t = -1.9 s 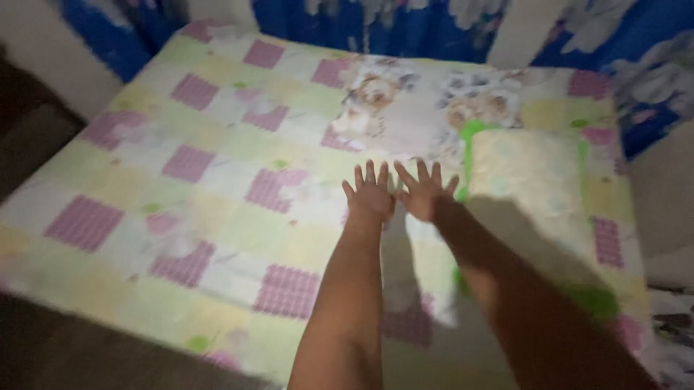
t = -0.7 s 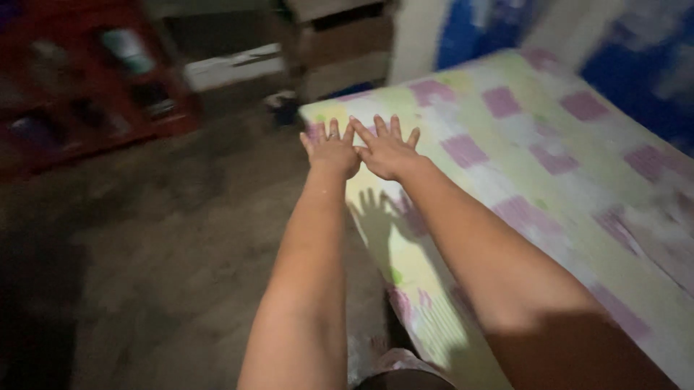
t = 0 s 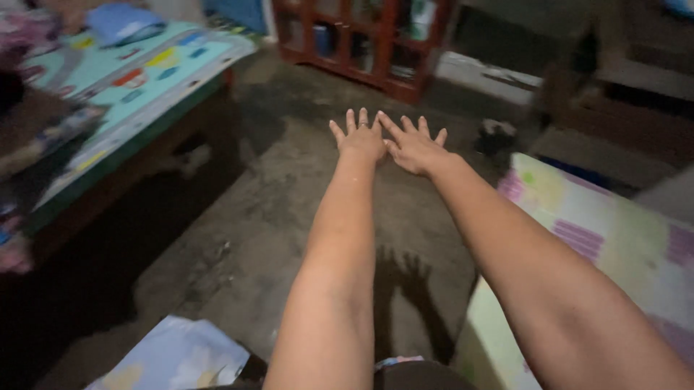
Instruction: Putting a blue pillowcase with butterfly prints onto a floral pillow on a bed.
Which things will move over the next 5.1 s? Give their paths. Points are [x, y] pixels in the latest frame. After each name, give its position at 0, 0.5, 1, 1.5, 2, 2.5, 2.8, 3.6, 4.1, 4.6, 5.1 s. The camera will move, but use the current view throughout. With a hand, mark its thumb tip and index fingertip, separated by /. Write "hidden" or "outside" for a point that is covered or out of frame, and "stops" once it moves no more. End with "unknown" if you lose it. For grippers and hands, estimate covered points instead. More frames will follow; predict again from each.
pink floral pillow: [22, 30] [22, 30] [22, 30] [22, 30] [22, 30] [22, 30] outside outside outside outside outside
left hand: [384, 143]/[378, 113] [294, 142]/[280, 113] [171, 121]/[143, 95] [43, 101]/outside outside outside outside outside outside outside outside
right hand: [384, 142]/[381, 114] [294, 140]/[284, 113] [165, 117]/[145, 92] [53, 97]/outside outside outside outside outside outside outside outside

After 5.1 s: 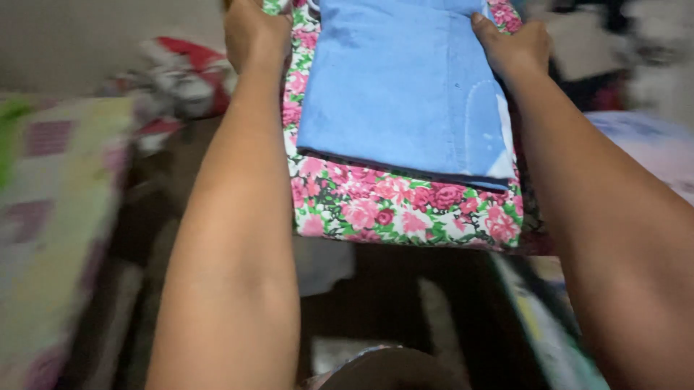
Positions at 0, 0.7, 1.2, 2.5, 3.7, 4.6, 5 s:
blue butterfly pillowcase: [404, 89] [111, 182] outside outside outside outside [10, 290]
pink floral pillow: [401, 119] [129, 212] outside outside stops
left hand: [287, 13]/[263, 2] outside outside outside outside outside outside
right hand: [475, 22]/[524, 35] [150, 102]/[208, 88] [17, 235]/[31, 186] outside outside outside outside

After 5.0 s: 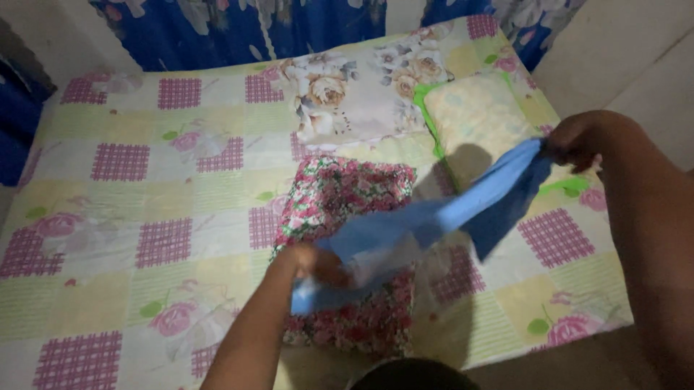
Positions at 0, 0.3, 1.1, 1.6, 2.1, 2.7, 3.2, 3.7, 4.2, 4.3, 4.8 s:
blue butterfly pillowcase: [428, 224] [423, 150] [356, 194] [364, 180] [393, 26] [371, 127] stops
pink floral pillow: [347, 249] [347, 249] [347, 249] [347, 249] [347, 249] [375, 256] [373, 282] [368, 290] [374, 271] [375, 269] [388, 271]
left hand: [341, 273]/[341, 267] [353, 176]/[362, 185] [276, 243]/[283, 242] [299, 166]/[303, 171] [308, 14]/[305, 13] [324, 203]/[296, 209] [322, 239]/[300, 227] [308, 238]/[295, 222] [327, 225]/[321, 225] [335, 227]/[332, 229] [352, 235]/[349, 246]
right hand: [541, 141]/[553, 159] [480, 33]/outside [412, 246]/[420, 243] [433, 185]/[436, 184] unknown

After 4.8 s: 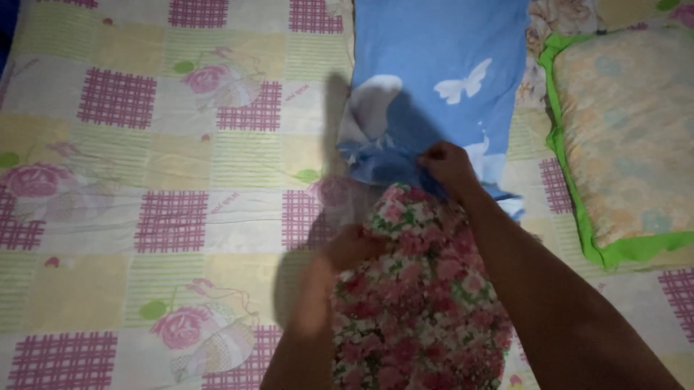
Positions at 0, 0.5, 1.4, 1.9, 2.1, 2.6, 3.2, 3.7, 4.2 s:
blue butterfly pillowcase: [432, 95] [429, 96] [438, 87] [437, 93] [433, 98] [435, 100] [428, 104] [424, 109] [421, 119]
pink floral pillow: [421, 298] [416, 292] [416, 292] [405, 271] [411, 274] [401, 283] [388, 282] [383, 292] [398, 294]
left hand: [384, 243]/[376, 254] [373, 170]/[347, 142] [374, 95]/[374, 94] [477, 199]/[456, 179] [498, 211]/[458, 194] [469, 208]/[448, 200] [468, 194]/[461, 179] [418, 200]/[435, 181] [338, 163]/[330, 153]
right hand: [419, 162]/[427, 158] [423, 168]/[421, 164] [555, 121]/[544, 124] [536, 183]/[531, 189] [536, 184]/[529, 191] [507, 216]/[498, 220] [493, 238]/[487, 243] [487, 255]/[485, 249] [442, 231]/[453, 198]

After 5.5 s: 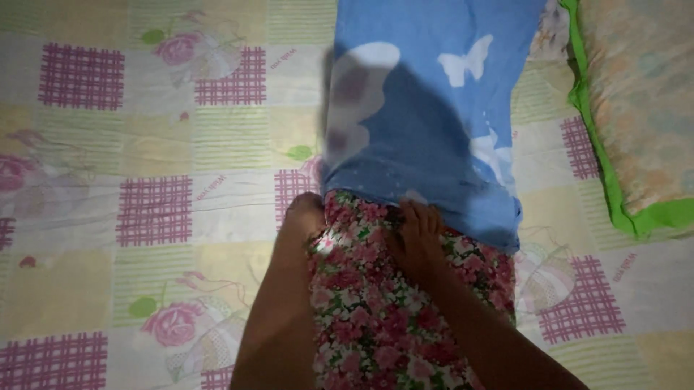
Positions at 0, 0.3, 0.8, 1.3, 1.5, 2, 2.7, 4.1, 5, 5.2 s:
blue butterfly pillowcase: [425, 114] [420, 105] [419, 108] [431, 113] [424, 113] [420, 115] [430, 117] [417, 136] [419, 133] [417, 139]
pink floral pillow: [401, 303] [401, 298] [396, 291] [406, 290] [401, 295] [408, 309] [415, 302] [383, 325] [371, 320] [365, 312]
left hand: [313, 221]/[315, 217] [317, 201]/[297, 192] [380, 225]/[340, 207] [375, 218]/[338, 204] [372, 219]/[339, 205] [430, 240]/[392, 221] [476, 246]/[429, 224] [401, 250]/[360, 234] [345, 245]/[314, 233] [346, 242]/[309, 233]
right hand: [388, 229]/[399, 205] [393, 205]/[399, 188] [343, 196]/[346, 178] [340, 224]/[342, 219] [414, 222]/[419, 204] [482, 239]/[495, 225] [501, 236]/[504, 229] [425, 214]/[430, 213] [319, 227]/[320, 220] [328, 222]/[329, 212]

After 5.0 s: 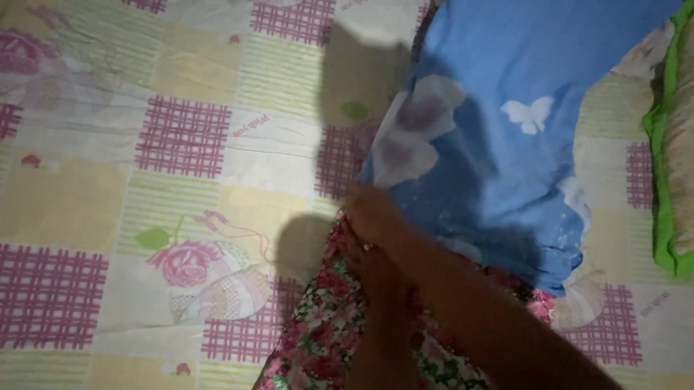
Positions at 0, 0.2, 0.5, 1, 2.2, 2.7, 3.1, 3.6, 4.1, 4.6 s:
blue butterfly pillowcase: [493, 141] [487, 146] [490, 147] [500, 156] [519, 149] [503, 144] [530, 140] [560, 117] [571, 32] [506, 130]
pink floral pillow: [407, 320] [404, 311] [416, 315] [429, 327] [464, 324] [434, 323] [437, 323] [469, 338] [385, 245] [385, 271]
left hand: [393, 238]/[363, 219] [395, 236]/[360, 218] [396, 244]/[366, 216] [404, 234]/[369, 217] [546, 271]/[543, 238] [492, 253]/[479, 223] [381, 236]/[348, 217] [452, 299]/[436, 246] [510, 275]/[541, 214] [469, 269]/[467, 228]
right hand: [360, 211]/[362, 204] [370, 208]/[372, 198] [369, 212]/[379, 201] [431, 245]/[438, 231] [542, 285]/[542, 281] [533, 288]/[538, 277] [462, 199]/[478, 174] [415, 188]/[438, 115] [603, 106]/[637, 50] [520, 259]/[527, 255]

